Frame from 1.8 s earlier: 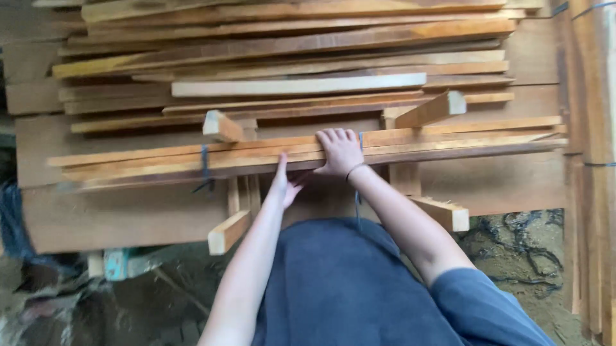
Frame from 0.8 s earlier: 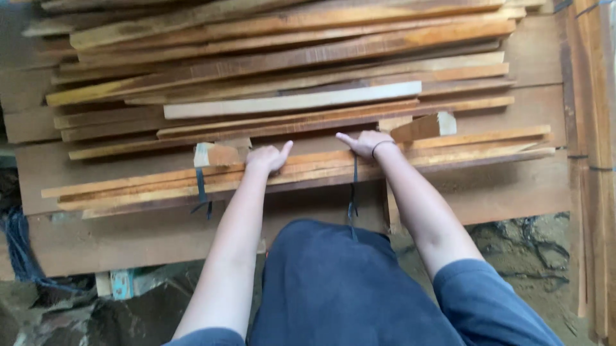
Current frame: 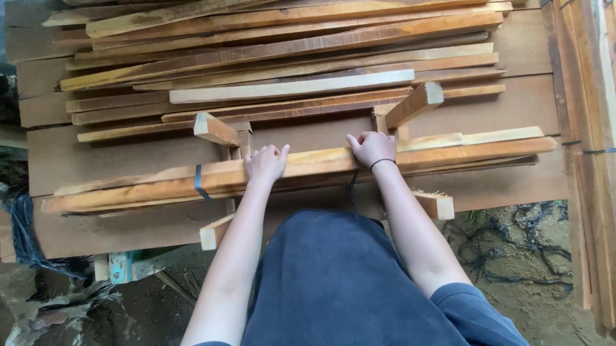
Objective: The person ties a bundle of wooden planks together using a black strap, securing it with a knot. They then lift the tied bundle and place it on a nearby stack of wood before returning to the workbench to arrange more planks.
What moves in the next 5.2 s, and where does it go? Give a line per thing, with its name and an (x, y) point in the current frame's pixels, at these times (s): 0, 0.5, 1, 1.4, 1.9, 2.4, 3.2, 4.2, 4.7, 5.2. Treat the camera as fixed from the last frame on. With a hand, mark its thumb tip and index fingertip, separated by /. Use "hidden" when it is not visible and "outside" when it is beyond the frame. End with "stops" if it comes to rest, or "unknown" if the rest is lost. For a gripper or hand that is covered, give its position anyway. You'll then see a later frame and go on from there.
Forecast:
tied bundle of wooden planks: (308, 168) (308, 179) (309, 181) (305, 185) (300, 191) (297, 197) (296, 166) (290, 165) (280, 163) (278, 178)
left hand: (287, 147)/(278, 159) (286, 158)/(281, 170) (287, 160)/(283, 170) (279, 162)/(287, 170) (292, 210)/(291, 212) (274, 183)/(284, 202) (271, 169)/(275, 172) (282, 169)/(288, 181) (225, 197)/(253, 185) (225, 180)/(252, 168)
right hand: (348, 138)/(359, 148) (352, 145)/(360, 155) (354, 147)/(361, 156) (337, 158)/(345, 158) (307, 173)/(330, 177) (305, 191)/(323, 187) (314, 181)/(316, 138) (315, 181)/(320, 143) (335, 105)/(348, 126) (316, 149)/(327, 153)

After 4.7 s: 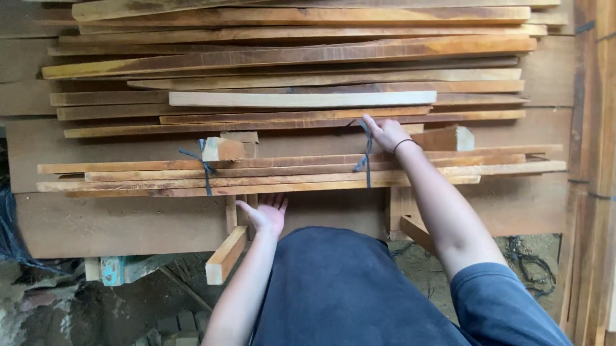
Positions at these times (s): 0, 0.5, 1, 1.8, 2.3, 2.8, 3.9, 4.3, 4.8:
tied bundle of wooden planks: (300, 174) (298, 191) (319, 157) (497, 147) (614, 183) outside outside stops
left hand: (235, 198)/(263, 187) (237, 181)/(264, 170) (238, 190)/(262, 174) (479, 127)/(476, 121) outside/(609, 120) outside outside/(614, 75) (535, 59)/(513, 32) (306, 120)/(276, 109)
right hand: (362, 116)/(370, 139) (338, 162)/(346, 165) (396, 134)/(409, 133) (557, 210)/(540, 191) (607, 237)/(597, 221) outside/(612, 215) outside (603, 142)/outside (450, 87)/(475, 48)

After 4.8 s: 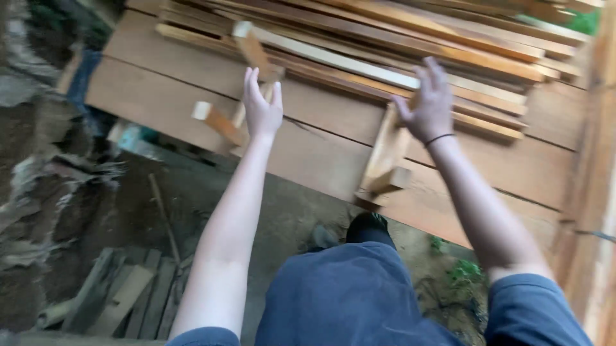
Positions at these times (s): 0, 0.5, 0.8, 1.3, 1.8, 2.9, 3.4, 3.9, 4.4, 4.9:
long orange-brown wooden plank: hidden hidden hidden hidden hidden hidden outside outside outside (289, 35)
U-shaped wooden rack: (241, 106) (228, 110) (228, 103) (229, 121) (232, 128) stops
U-shaped wooden rack: (388, 154) (376, 156) (370, 155) (370, 166) (366, 183) stops
pile of loose wooden planks: (366, 48) (366, 48) (366, 48) (366, 48) (366, 48) outside outside outside outside outside
left hand: (277, 86)/(257, 70) (236, 40)/(233, 36) (231, 13)/(231, 20) (230, 17)/(230, 26) outside outside outside outside outside (282, 12)/(272, 11)
right hand: (394, 95)/(415, 67) (386, 68)/(396, 68) (376, 63)/(389, 59) (369, 61)/(381, 55) (362, 30)/(380, 29) outside outside outside outside (320, 45)/(347, 33)

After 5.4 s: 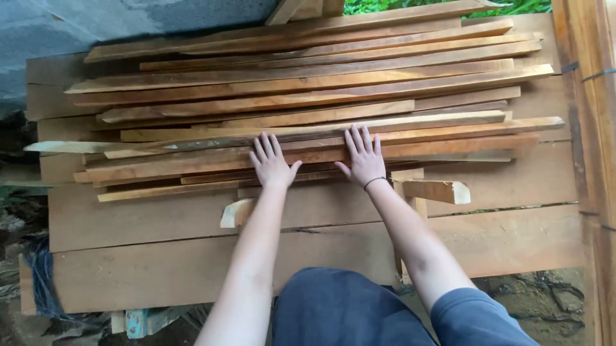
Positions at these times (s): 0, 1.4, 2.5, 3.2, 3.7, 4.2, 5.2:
long orange-brown wooden plank: (308, 156) (367, 197) (349, 197) (339, 219) (338, 219) (338, 221) (340, 225)
pile of loose wooden planks: (308, 106) (372, 204) stops
left hand: (301, 161)/(272, 137) (330, 215)/(326, 204) (314, 210)/(315, 195) (312, 228)/(316, 218) (314, 226)/(316, 215) (315, 230)/(317, 216) (328, 227)/(318, 219)
right hand: (335, 165)/(346, 131) (390, 190)/(402, 165) (383, 193)/(390, 179) (370, 217)/(375, 204) (368, 222)/(371, 209) (368, 222)/(372, 210) (368, 225)/(374, 214)

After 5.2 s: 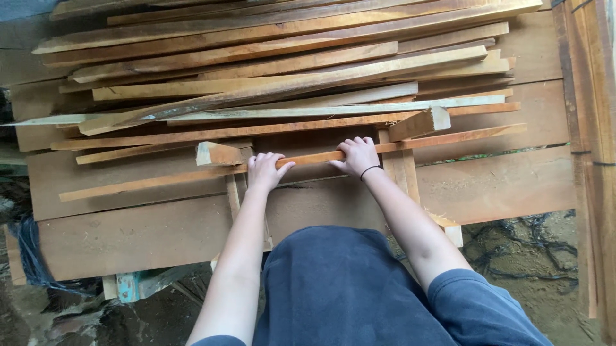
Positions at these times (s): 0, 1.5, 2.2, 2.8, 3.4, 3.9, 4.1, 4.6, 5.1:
long orange-brown wooden plank: (303, 161) (302, 187) (304, 197) (297, 198) (305, 198) (302, 200) (303, 202) (307, 199) (301, 210)
left hand: (292, 165)/(283, 159) (291, 171)/(287, 165) (292, 185)/(284, 174) (290, 193)/(283, 181) (296, 192)/(288, 181) (295, 200)/(288, 189) (295, 203)/(287, 191) (299, 195)/(286, 194) (279, 132)/(270, 116)
right hand: (334, 162)/(340, 150) (335, 171)/(343, 162) (341, 183)/(348, 166) (342, 183)/(345, 168) (341, 184)/(347, 168) (347, 192)/(348, 178) (336, 193)/(345, 179) (341, 186)/(353, 182) (335, 129)/(342, 110)

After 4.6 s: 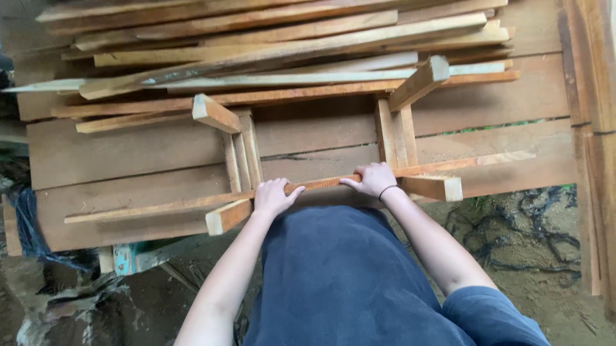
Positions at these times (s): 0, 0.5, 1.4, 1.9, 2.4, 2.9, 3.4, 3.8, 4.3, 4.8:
long orange wooden plank: (289, 94) (289, 94) (287, 37) (298, 114) (309, 140) (315, 155) (314, 161) (316, 166) stops
left hand: (301, 189)/(288, 188) (283, 127)/(275, 110) (239, 50)/(230, 31) (258, 134)/(255, 119) (277, 154)/(278, 143) (285, 166)/(286, 153) (298, 166)/(288, 159) (296, 178)/(286, 167) (298, 170)/(289, 165) (301, 177)/(292, 165)
right hand: (343, 181)/(356, 178) (339, 124)/(347, 106) (324, 44)/(343, 43) (333, 122)/(345, 111) (333, 147)/(335, 135) (339, 159)/(346, 149) (332, 164)/(340, 148) (337, 172)/(344, 157) (334, 165)/(340, 158) (338, 173)/(341, 157)

